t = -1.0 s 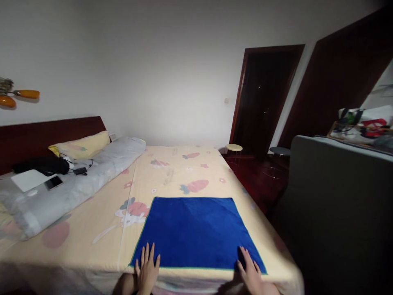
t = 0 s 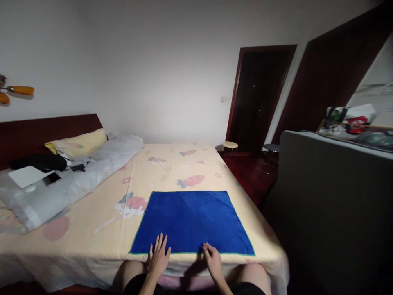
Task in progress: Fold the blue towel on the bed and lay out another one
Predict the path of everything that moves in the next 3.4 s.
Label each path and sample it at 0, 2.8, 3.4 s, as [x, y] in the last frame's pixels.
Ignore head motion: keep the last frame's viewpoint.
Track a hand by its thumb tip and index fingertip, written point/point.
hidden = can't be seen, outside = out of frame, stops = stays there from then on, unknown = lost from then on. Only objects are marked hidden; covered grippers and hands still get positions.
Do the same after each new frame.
blue towel with green trim: [190, 220] [197, 200] [189, 190]
left hand: [167, 247]/[166, 234] [163, 164]/[162, 166] [146, 164]/[147, 163]
right hand: [204, 245]/[201, 246] [230, 199]/[227, 205] [231, 160]/[228, 163]

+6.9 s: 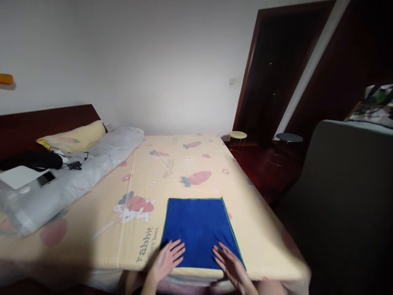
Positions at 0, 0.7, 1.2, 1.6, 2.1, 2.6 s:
left hand: [172, 240]/[183, 239] [195, 247]/[196, 233] [174, 245]/[172, 231] [189, 250]/[190, 233] [173, 237]/[173, 225] [188, 224]/[192, 215]
right hand: [225, 249]/[217, 243] [196, 248]/[192, 232] [229, 252]/[231, 237] [201, 249]/[199, 235] [220, 237]/[224, 224] [195, 229]/[194, 216]

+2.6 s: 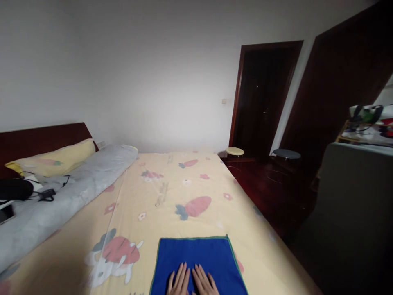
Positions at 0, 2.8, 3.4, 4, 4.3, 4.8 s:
blue towel with green trim: [196, 266] [197, 276] [196, 270] stops
left hand: [184, 279]/[189, 263] outside outside outside outside outside
right hand: [194, 288]/[192, 267] outside outside outside outside outside

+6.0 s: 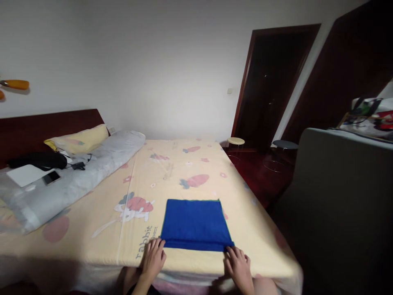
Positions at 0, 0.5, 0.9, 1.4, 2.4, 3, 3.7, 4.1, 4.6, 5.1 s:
blue towel with green trim: [196, 225] [195, 225] [194, 230] [193, 227] [194, 226] [193, 230] [192, 231] [191, 235] stops
left hand: [161, 250]/[165, 241] [159, 244]/[164, 240] [157, 243]/[160, 245] [162, 239]/[166, 231] [163, 244]/[168, 239] [173, 244]/[178, 235] [162, 247]/[167, 238] [158, 238]/[161, 230] [184, 251]/[187, 238] [162, 245]/[166, 237]
right hand: [226, 256]/[225, 247] [235, 249]/[228, 244] [233, 248]/[232, 249] [229, 240]/[226, 238] [231, 244]/[226, 238] [214, 241]/[208, 235] [228, 244]/[222, 237] [225, 234]/[220, 225] [204, 246]/[197, 238] [228, 238]/[222, 233]

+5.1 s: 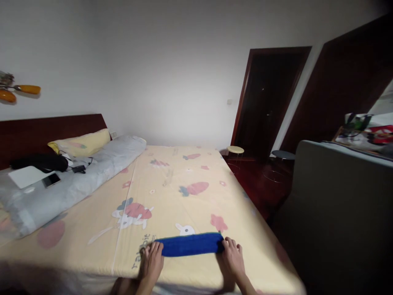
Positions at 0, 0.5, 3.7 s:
left hand: [159, 254]/[164, 246] [165, 252]/[170, 240] [193, 264]/[191, 256]
right hand: [227, 249]/[222, 243] [215, 243]/[208, 233] [198, 234]/[193, 225]

